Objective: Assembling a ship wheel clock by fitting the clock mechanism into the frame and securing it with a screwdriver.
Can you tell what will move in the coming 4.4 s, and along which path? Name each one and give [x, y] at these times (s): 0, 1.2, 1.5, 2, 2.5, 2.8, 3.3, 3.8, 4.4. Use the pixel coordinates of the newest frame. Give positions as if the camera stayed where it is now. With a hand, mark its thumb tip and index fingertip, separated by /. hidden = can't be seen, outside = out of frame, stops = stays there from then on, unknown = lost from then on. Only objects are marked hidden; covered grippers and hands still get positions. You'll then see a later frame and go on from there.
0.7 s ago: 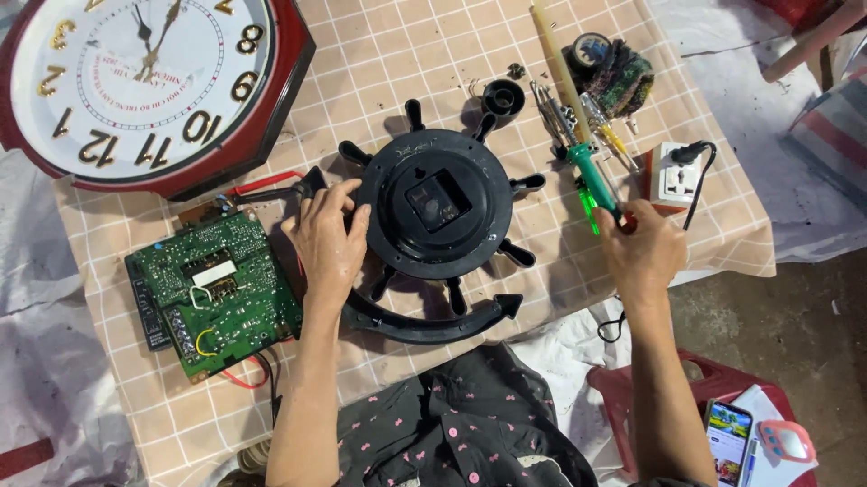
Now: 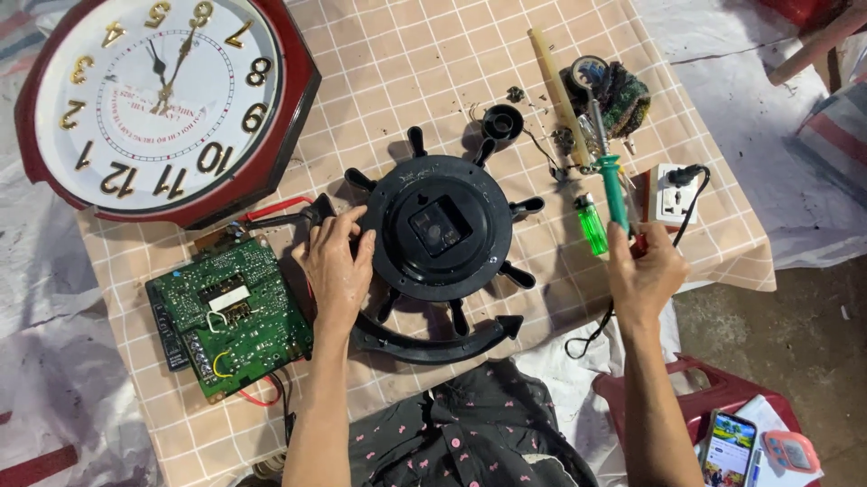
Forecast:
black ship wheel clock frame: [438, 229] [438, 229] [438, 229] [438, 229] [438, 229] [438, 229] [438, 229] [439, 229] [460, 227]
small red-handled screwdriver: hidden hidden hidden [580, 189] [589, 235] [564, 263] [558, 270] [560, 264] [588, 221]
left hand: [371, 234]/[364, 212] [373, 233]/[364, 210] [370, 225]/[361, 213] [374, 231]/[363, 208] [369, 225]/[358, 225] [367, 227]/[357, 226] [312, 227]/[299, 209] [329, 231]/[309, 201] [360, 281]/[341, 249]
right hand: [615, 224]/[625, 238] [662, 211]/[652, 215] [625, 223]/[624, 223] [569, 187]/[576, 176] [573, 237]/[571, 233] [552, 266]/[550, 267] [546, 274]/[546, 275] [550, 270]/[551, 269] [575, 216]/[577, 214]

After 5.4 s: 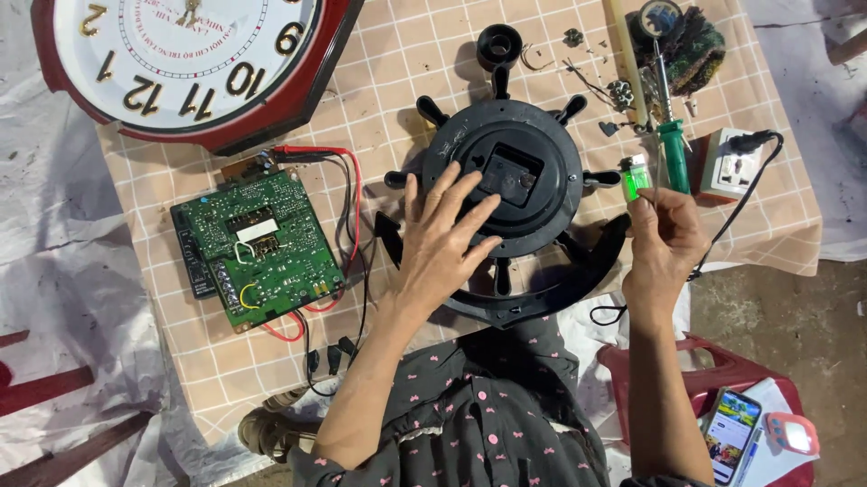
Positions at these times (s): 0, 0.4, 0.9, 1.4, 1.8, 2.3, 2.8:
small red-handled screwdriver: [642, 200] [635, 232] [547, 271] [549, 274] [595, 257] [579, 258] [543, 269]
left hand: [499, 236]/[497, 198] [493, 247]/[500, 230] [516, 277]/[524, 267] [522, 279]/[536, 258] [493, 242]/[497, 240] [494, 244]/[503, 237] [513, 269]/[522, 262]
right hand: [641, 197]/[641, 199] [597, 224]/[615, 218] [534, 273]/[545, 270] [526, 275]/[530, 274] [581, 258]/[577, 258] [573, 259]/[567, 258] [529, 276]/[532, 270]

